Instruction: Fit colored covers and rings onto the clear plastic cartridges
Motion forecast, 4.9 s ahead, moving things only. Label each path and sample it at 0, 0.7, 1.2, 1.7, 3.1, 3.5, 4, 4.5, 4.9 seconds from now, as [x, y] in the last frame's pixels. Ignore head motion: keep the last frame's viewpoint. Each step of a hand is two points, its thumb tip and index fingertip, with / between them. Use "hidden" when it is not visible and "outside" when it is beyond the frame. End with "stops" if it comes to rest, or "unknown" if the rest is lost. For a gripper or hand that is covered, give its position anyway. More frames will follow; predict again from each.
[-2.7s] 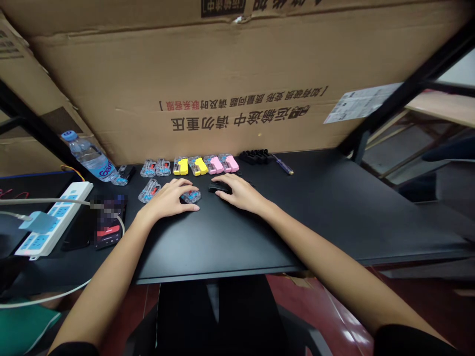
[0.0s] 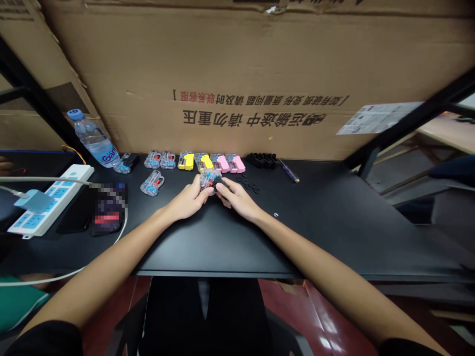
clear plastic cartridge: [209, 180] [210, 180] [210, 180] [208, 176] [208, 172] [221, 163] [229, 156] stops
black plastic cover: [218, 183] [218, 183] [218, 183] [216, 180] [214, 182] [230, 165] [237, 158] stops
clear plastic cartridge: [152, 183] [152, 183] [152, 183] [152, 183] [152, 183] [152, 183] [152, 183] [152, 183] [171, 187]
left hand: [214, 189]/[208, 188] [215, 188]/[209, 189] [215, 188]/[209, 191] [211, 182]/[206, 183] [209, 185]/[202, 189] [206, 180]/[206, 178] [209, 193]/[209, 200] [201, 187]/[196, 194] [172, 176]/[166, 183]
right hand: [215, 184]/[216, 190] [214, 184]/[215, 190] [215, 185]/[213, 186] [220, 179]/[216, 174] [216, 185]/[221, 194] [234, 164]/[238, 181] [240, 154]/[245, 173] [246, 155]/[249, 172] [260, 156]/[258, 170]

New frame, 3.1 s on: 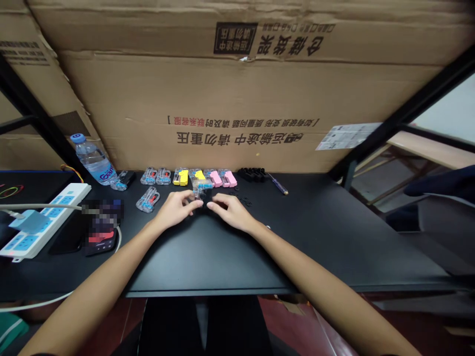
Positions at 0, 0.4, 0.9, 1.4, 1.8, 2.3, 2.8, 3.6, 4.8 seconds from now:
clear plastic cartridge: [201, 188] [213, 179] [221, 172] stops
black plastic cover: [207, 197] [221, 181] [228, 173] stops
clear plastic cartridge: [148, 200] [148, 200] [148, 200] [148, 200] [167, 203] [193, 207] [196, 206] [199, 209] [199, 209]
black plastic cover: hidden hidden hidden hidden hidden hidden [258, 177] [198, 198] [194, 195]
left hand: [202, 201]/[196, 204] [199, 195]/[200, 193] [203, 208]/[203, 214] [195, 202]/[191, 210] [167, 192]/[162, 199] [203, 206]/[205, 210] [193, 201]/[197, 204] [203, 204]/[201, 196] [201, 201]/[200, 182]
right hand: [209, 201]/[214, 208] [225, 180]/[230, 196] [230, 170]/[237, 188] [236, 171]/[240, 187] [249, 172]/[248, 185] [247, 181]/[244, 173] [251, 173]/[249, 176] [240, 188]/[236, 189] [218, 205]/[216, 202]

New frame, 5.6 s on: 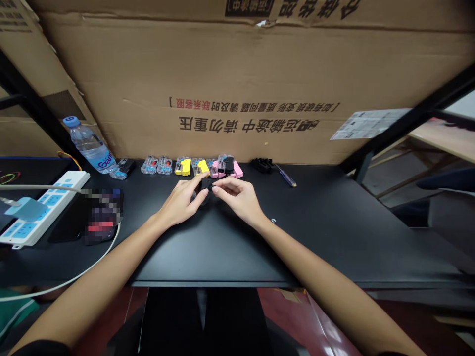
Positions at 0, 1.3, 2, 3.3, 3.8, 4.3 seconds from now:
black plastic cover: [206, 184] [210, 187] [201, 191] [208, 197] stops
left hand: [206, 190]/[210, 173] [207, 194]/[214, 176] [201, 195]/[203, 187] [205, 199]/[211, 193] stops
right hand: [211, 188]/[212, 187] [209, 192]/[218, 197] [216, 206]/[219, 200] [216, 196]/[208, 192] [215, 195]/[208, 190] [217, 191]/[211, 193]

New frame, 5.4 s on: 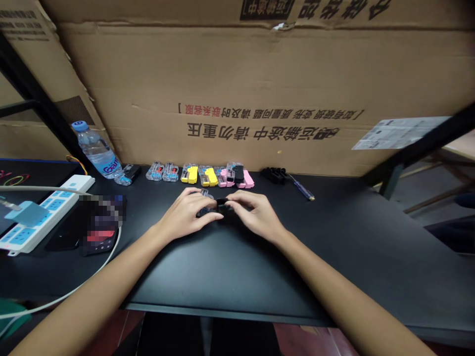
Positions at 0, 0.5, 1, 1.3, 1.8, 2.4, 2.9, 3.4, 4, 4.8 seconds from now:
clear plastic cartridge: [206, 203] [209, 208] [208, 208] [208, 196] [212, 197] [213, 195] [215, 200] [211, 203] [214, 198] [213, 190]
black plastic cover: [223, 206] [230, 210] [235, 206] [229, 200] [227, 203] [223, 202] [224, 203] [224, 208] [227, 205] [225, 197]
left hand: [220, 215]/[218, 208] [208, 202]/[210, 203] [214, 216]/[212, 206] [210, 199]/[203, 204] [212, 190]/[208, 201] [215, 197]/[215, 193] [219, 204]/[219, 194] [220, 200]/[219, 199] [220, 196]/[222, 196] [215, 193]/[216, 188]
right hand: [228, 200]/[224, 203] [232, 195]/[230, 202] [235, 204]/[223, 196] [226, 199]/[219, 198] [221, 198]/[223, 208] [222, 196]/[223, 206] [220, 197]/[220, 205] [219, 199]/[216, 207] [224, 197]/[220, 208] [223, 192]/[215, 196]

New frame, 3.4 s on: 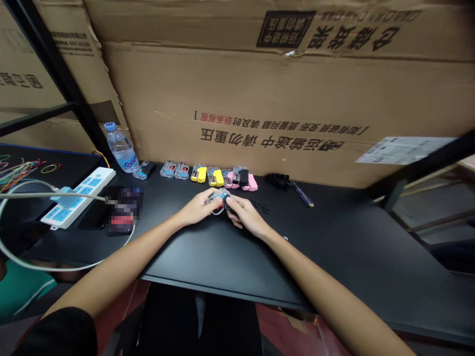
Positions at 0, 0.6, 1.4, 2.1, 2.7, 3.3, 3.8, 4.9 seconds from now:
clear plastic cartridge: [218, 201] [221, 196] [221, 189] [219, 193] [211, 186] [220, 192] [221, 191] [213, 179]
black plastic cover: [229, 206] [232, 201] [231, 195] [229, 200] [228, 200] [231, 199] [229, 197] [223, 185]
left hand: [226, 199]/[225, 198] [226, 195]/[227, 196] [222, 192]/[223, 188] [220, 194]/[220, 186] [211, 180]/[211, 189] [223, 195]/[219, 196] [219, 191]/[218, 201] [211, 186]/[211, 188]
right hand: [225, 197]/[221, 205] [230, 196]/[225, 206] [229, 192]/[222, 195] [229, 193]/[223, 197] [228, 196]/[220, 199] [224, 195]/[222, 200] [222, 198]/[224, 203] [233, 190]/[231, 197]

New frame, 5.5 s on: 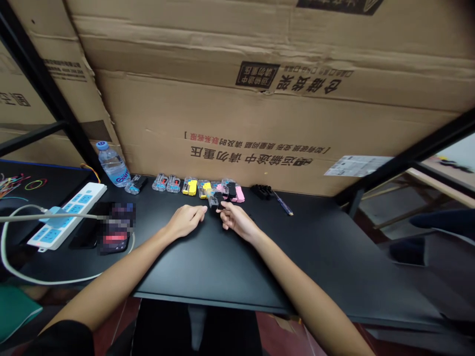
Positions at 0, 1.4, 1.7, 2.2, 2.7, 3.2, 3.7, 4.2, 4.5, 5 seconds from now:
clear plastic cartridge: [211, 196] [214, 183] stops
black plastic cover: [217, 200] [218, 187] stops
clear plastic cartridge: [174, 184] hidden [203, 223] [199, 221] [199, 221] [199, 221] hidden hidden hidden hidden
black plastic cover: hidden hidden hidden [265, 198] [275, 195] [229, 218] [211, 216] [206, 215] [206, 214] [207, 218]
small black ring: hidden hidden hidden hidden hidden hidden hidden hidden [245, 217] [229, 220]
left hand: [205, 208]/[201, 223] [191, 207]/[186, 212] [214, 229]/[205, 235] [193, 200]/[194, 202] [179, 197]/[176, 200] [201, 212]/[199, 216] [211, 221]/[216, 211] [207, 215]/[213, 207] [209, 218]/[212, 202] [210, 219]/[214, 214]
right hand: [220, 200]/[216, 210] [249, 192]/[245, 194] [261, 197]/[261, 189] [257, 198]/[256, 198] [268, 190]/[270, 192] [229, 221]/[231, 221] [214, 224]/[219, 218] [250, 209]/[252, 211] [244, 217]/[245, 217] [230, 220]/[225, 220]

